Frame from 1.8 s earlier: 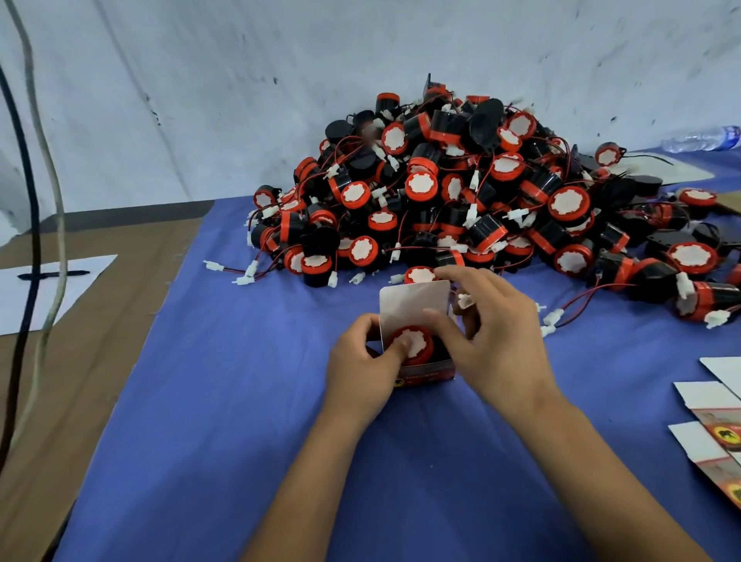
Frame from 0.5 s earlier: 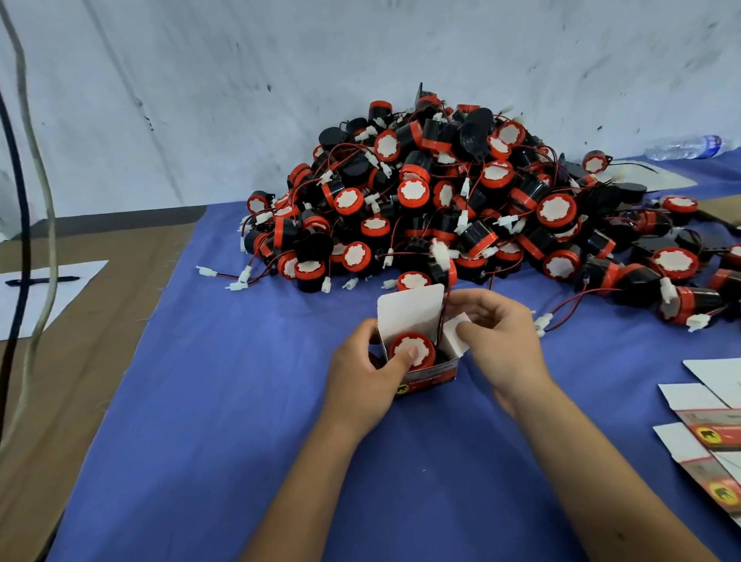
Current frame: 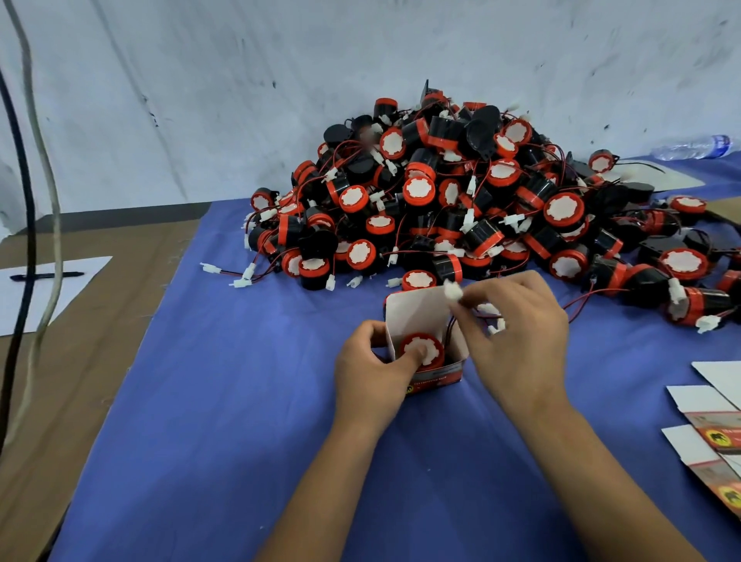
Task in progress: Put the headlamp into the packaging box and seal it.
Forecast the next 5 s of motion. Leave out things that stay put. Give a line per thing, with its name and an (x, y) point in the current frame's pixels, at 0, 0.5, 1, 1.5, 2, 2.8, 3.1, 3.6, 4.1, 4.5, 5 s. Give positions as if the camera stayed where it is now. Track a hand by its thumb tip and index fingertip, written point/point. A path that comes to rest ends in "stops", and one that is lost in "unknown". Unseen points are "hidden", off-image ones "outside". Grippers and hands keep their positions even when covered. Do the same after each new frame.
red and white packaging box: (424, 344) (435, 308) (432, 308) (428, 326) (429, 316) (421, 315) (417, 315) (410, 341) (398, 354) (400, 352) (386, 352)
left hand: (424, 339)/(403, 332) (416, 360)/(413, 331) (410, 351)/(414, 349) (435, 366)/(422, 332) (428, 371)/(420, 329) (421, 372)/(416, 326) (415, 372)/(412, 327) (384, 335)/(396, 326) (388, 359)/(391, 341) (399, 380)/(396, 332) (396, 379)/(384, 311)
right hand: (457, 303)/(462, 298) (416, 326)/(404, 337) (385, 327)/(402, 362) (415, 333)/(411, 333) (410, 355)/(402, 345) (404, 363)/(401, 367) (401, 358)/(402, 362) (411, 334)/(407, 307) (400, 360)/(397, 340) (402, 371)/(394, 340) (400, 347)/(385, 323)

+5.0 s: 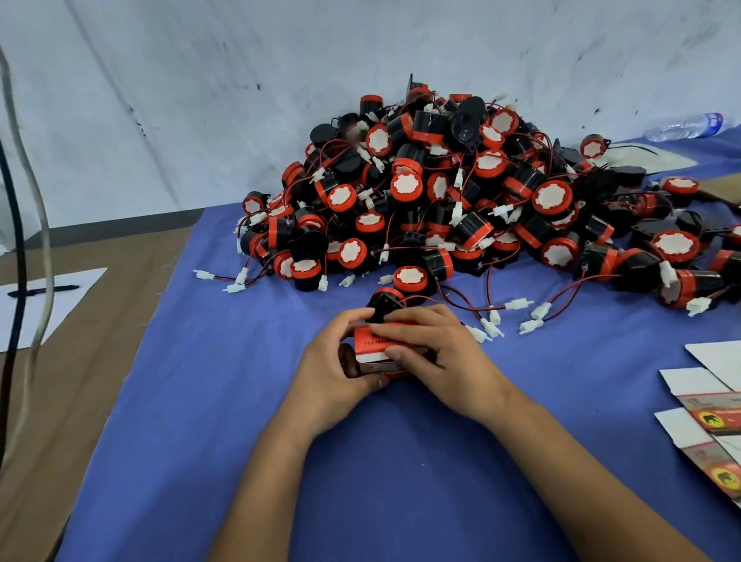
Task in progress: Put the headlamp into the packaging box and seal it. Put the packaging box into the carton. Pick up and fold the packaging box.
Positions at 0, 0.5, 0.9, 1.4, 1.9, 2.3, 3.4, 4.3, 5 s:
red and white packaging box: (377, 350) (385, 337) (390, 329) (429, 340) hidden hidden hidden hidden hidden
red and white packaging box: (710, 401) (710, 401) (710, 401) (710, 401) (710, 401) (710, 401) (675, 378) (368, 334) (403, 333)
left hand: (389, 377)/(374, 309) (378, 348)/(378, 326) (376, 349)/(380, 337) (423, 361)/(417, 345) unknown
right hand: (390, 345)/(375, 322) (399, 341)/(391, 328) (408, 357)/(389, 337) (453, 361)/(443, 330) unknown

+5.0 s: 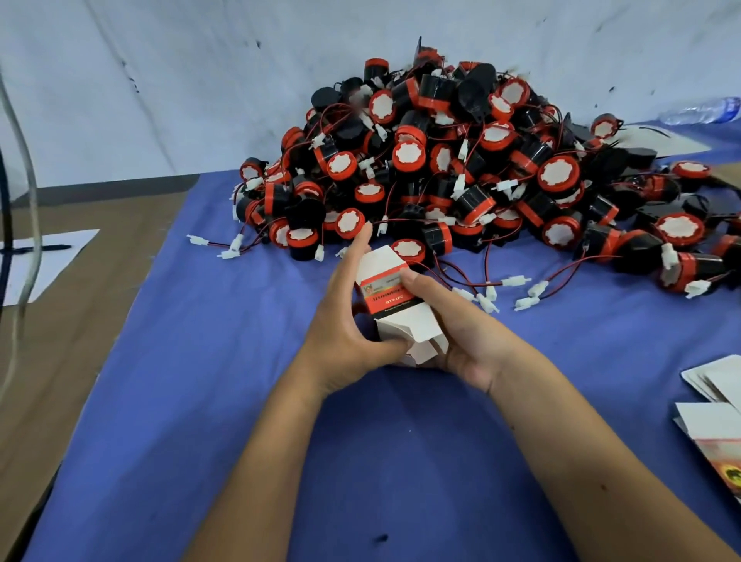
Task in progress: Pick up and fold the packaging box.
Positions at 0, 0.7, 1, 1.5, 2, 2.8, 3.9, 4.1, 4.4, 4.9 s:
red and white packaging box: (397, 305) (363, 282) (374, 284) (380, 298) (352, 278) (354, 275) (401, 273) (407, 267) (415, 271) (404, 263)
left hand: (405, 338)/(373, 230) (365, 268)/(348, 235) (380, 275)/(355, 243) (396, 307)/(378, 252) (351, 262)/(342, 238) (341, 271)/(328, 238) (355, 267)/(369, 238) (378, 274)/(377, 239) (388, 278)/(388, 241) (375, 272)/(373, 236)
right hand: (397, 275)/(375, 299) (391, 283)/(370, 262) (383, 288)/(378, 264) (411, 295)/(390, 263) (386, 290)/(385, 261) (364, 317)/(386, 335) (401, 268)/(394, 256) (408, 268)/(400, 255) stops

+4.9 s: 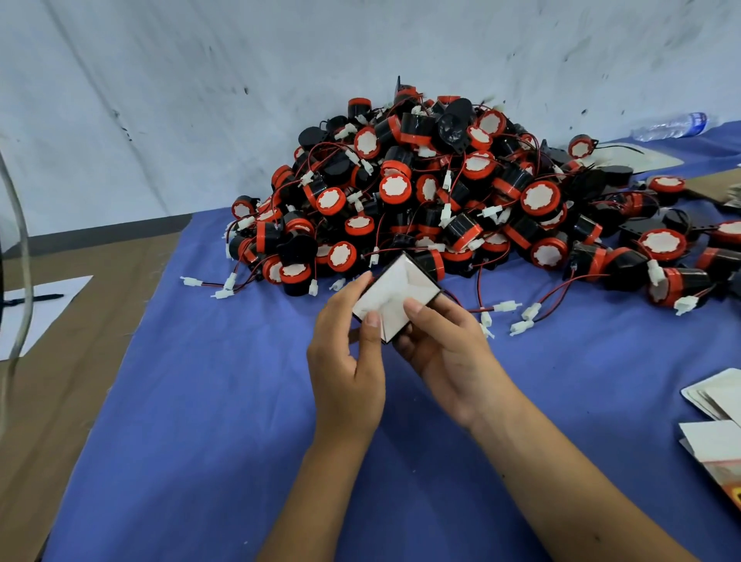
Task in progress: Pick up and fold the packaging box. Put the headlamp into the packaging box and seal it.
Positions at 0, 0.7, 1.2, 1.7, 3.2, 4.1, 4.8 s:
red and white packaging box: (396, 298) (365, 327) (349, 321) (266, 282) (380, 328) (389, 332) (388, 330)
red and black headlamp with wire: (342, 255) (342, 255) (342, 255) (357, 226) (373, 335) (389, 344) (388, 343)
left hand: (368, 309)/(364, 273) (313, 296)/(339, 285) (373, 341)/(344, 288) (233, 295)/(297, 277) (394, 382)/(380, 328) (384, 336)/(377, 322) (392, 332)/(375, 324)
right hand: (404, 303)/(393, 291) (376, 379)/(358, 365) (381, 352)/(337, 329) (329, 280)/(342, 242) (372, 362)/(376, 327) (445, 281)/(455, 267) (404, 317)/(399, 302)

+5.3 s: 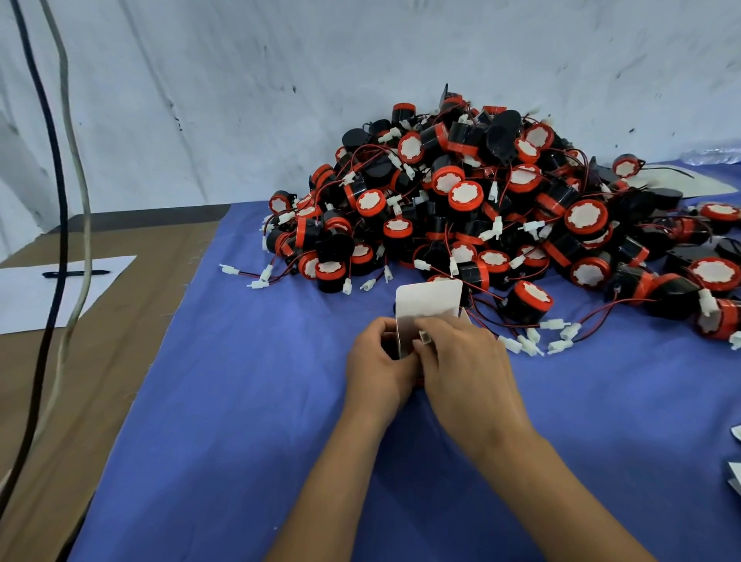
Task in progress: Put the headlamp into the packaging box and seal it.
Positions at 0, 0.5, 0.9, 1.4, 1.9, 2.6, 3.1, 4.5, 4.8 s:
red and white packaging box: (425, 313) (423, 309) (432, 318) (423, 328) (415, 336) (417, 357) (417, 357) stops
left hand: (416, 344)/(415, 332) (416, 348)/(417, 344) (442, 366)/(432, 326) (420, 371)/(409, 325) (398, 316)/(411, 331) (381, 348)/(406, 345) (410, 387)/(408, 334) (417, 366)/(409, 323) (402, 342)/(401, 315)
right hand: (428, 336)/(415, 335) (418, 339)/(412, 356) (423, 337)/(414, 340) (454, 310)/(440, 305) (447, 323)/(430, 315) (422, 353)/(427, 348) (414, 377)/(405, 334) (424, 341)/(421, 321) (433, 335)/(421, 319)

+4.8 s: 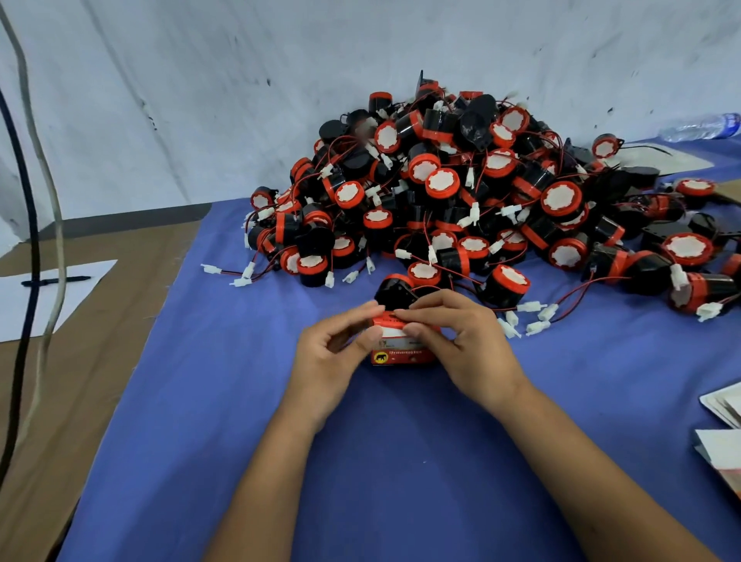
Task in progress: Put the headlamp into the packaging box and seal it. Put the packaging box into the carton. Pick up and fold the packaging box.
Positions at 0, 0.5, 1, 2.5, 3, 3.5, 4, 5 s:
red and white packaging box: (399, 341) (395, 335) (394, 325) hidden hidden hidden hidden hidden
red and white packaging box: (722, 459) (722, 459) (722, 459) (722, 459) (690, 423) (463, 313) (396, 317) (351, 313)
left hand: (381, 332)/(379, 305) (383, 344)/(389, 330) (384, 355)/(384, 335) outside outside/(690, 356) (476, 305)/(468, 290) (366, 358)/(344, 289) (358, 300)/(337, 282)
right hand: (410, 323)/(399, 308) (405, 336)/(402, 327) (407, 352)/(403, 341) outside outside (468, 382)/(512, 248) (392, 308)/(381, 309) (394, 311)/(377, 291)

